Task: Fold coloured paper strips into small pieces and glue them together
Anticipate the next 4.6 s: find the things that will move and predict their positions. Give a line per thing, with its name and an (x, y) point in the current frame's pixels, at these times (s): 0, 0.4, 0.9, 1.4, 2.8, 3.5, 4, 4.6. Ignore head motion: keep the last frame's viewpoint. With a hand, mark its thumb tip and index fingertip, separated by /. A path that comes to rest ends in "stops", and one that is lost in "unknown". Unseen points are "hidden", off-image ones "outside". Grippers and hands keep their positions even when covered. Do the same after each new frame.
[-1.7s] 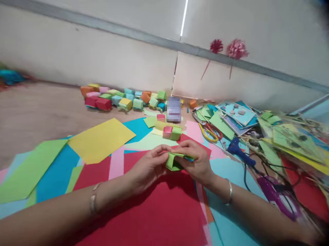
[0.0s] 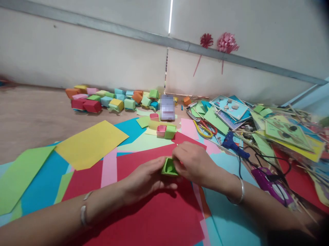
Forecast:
green folded paper box: (170, 167) (171, 170) (172, 170) (173, 168) (130, 116) (130, 119) stops
left hand: (168, 157)/(178, 168) (171, 163)/(175, 174) (172, 166)/(177, 174) (171, 163)/(180, 172) (172, 189)/(179, 189) (167, 194)/(166, 197) (173, 220)/(184, 193) (170, 222)/(193, 189)
right hand: (177, 157)/(177, 162) (177, 160)/(178, 168) (177, 164)/(176, 167) (178, 161)/(179, 165) (134, 121)/(136, 117) (164, 112)/(161, 114) (228, 131)/(221, 132) (203, 151)/(203, 148)

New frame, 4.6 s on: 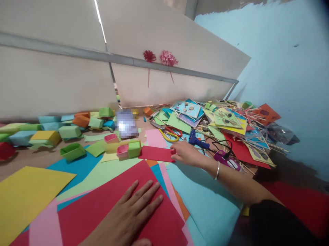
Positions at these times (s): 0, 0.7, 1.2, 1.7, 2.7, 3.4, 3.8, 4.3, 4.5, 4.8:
red paper strip: (157, 154) (159, 158) (156, 215) (151, 206) (143, 193) (136, 183) (134, 180) (135, 182) (136, 189) (138, 181)
slim craft knife: hidden hidden hidden hidden (186, 133) (163, 162) (167, 168) (168, 171) (169, 177) (169, 180)
right hand: (172, 156)/(172, 152) (169, 152)/(171, 151) (174, 198)/(175, 203) (182, 141)/(183, 136) (197, 140)/(195, 141) (179, 157)/(179, 163) (181, 158)/(177, 163) (179, 164)/(177, 167) (177, 173)/(174, 173) (176, 173)/(173, 176)

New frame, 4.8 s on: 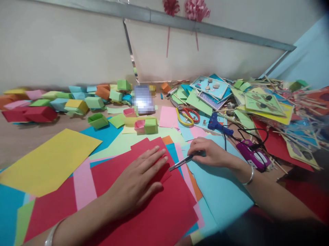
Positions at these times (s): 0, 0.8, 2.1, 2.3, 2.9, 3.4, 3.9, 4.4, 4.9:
red paper strip: (152, 164) (152, 164) (152, 164) (152, 164) (152, 164) (152, 164) (154, 161) (157, 163) (160, 169)
slim craft knife: (184, 161) (182, 167) (168, 183) (167, 183) (189, 145) (202, 132) stops
left hand: (159, 179)/(168, 161) (160, 182)/(171, 165) (160, 182)/(170, 165) (160, 182)/(170, 165) (157, 176)/(166, 159) (163, 190)/(165, 182) (151, 177)/(163, 177) (147, 170)/(158, 165) (145, 159)/(151, 160)
right hand: (192, 156)/(189, 158) (191, 159)/(187, 162) (179, 180)/(176, 178) (178, 181)/(176, 179) (200, 149)/(191, 148) (193, 151)/(189, 153) (170, 161)/(166, 161) (172, 156)/(163, 152) (175, 152)/(171, 150)

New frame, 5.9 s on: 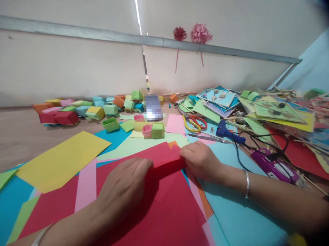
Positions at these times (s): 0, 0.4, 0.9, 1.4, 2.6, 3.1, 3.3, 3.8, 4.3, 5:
left hand: (143, 172)/(148, 174) (160, 173)/(160, 161) (153, 167)/(155, 171) (150, 163)/(156, 160) (151, 167)/(155, 172) (151, 168)/(156, 171) (150, 167)/(155, 172) (151, 167)/(155, 170) (152, 168)/(155, 174) (153, 176)/(174, 170)
right hand: (185, 153)/(184, 161) (184, 155)/(179, 157) (176, 166)/(181, 165) (180, 156)/(181, 162) (180, 158)/(181, 163) (180, 158)/(183, 162) (183, 156)/(181, 161) (184, 155)/(181, 159) (188, 157)/(184, 162) (181, 155)/(183, 163)

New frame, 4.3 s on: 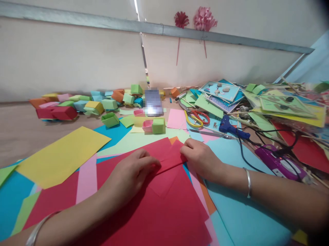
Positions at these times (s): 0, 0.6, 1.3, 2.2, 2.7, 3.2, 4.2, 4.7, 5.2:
left hand: (153, 164)/(157, 170) (154, 172)/(176, 166) (153, 177)/(164, 176) (162, 189)/(161, 179) (156, 188)/(155, 183) (141, 200)/(144, 200) (142, 176)/(150, 180) (143, 180)/(151, 187) (148, 174)/(151, 182)
right hand: (190, 152)/(186, 158) (183, 151)/(185, 159) (191, 175)/(192, 178) (188, 163)/(192, 165) (200, 163)/(206, 169) unknown

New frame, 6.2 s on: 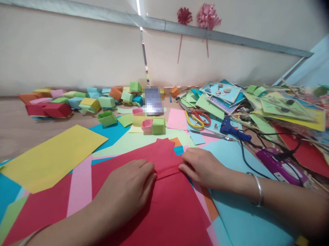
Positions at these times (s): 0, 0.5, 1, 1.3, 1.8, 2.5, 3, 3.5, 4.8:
red paper strip: (167, 167) (167, 167) (166, 165) (166, 165) (163, 165) (166, 166) (162, 168) (160, 169) (159, 165)
left hand: (151, 171)/(146, 185) (150, 171)/(145, 185) (153, 174)/(158, 179) (155, 180)/(158, 188) (154, 183)/(165, 182) (158, 181)/(164, 185) (141, 194)/(155, 189) (127, 199)/(142, 194) (162, 165)/(169, 171)
right hand: (180, 165)/(187, 169) (181, 166)/(186, 168) (182, 160)/(185, 169) (181, 160)/(186, 170) (176, 170)/(181, 175) (196, 168)/(200, 178) (182, 178)/(187, 186) (181, 179)/(188, 188) (178, 182)/(178, 190)

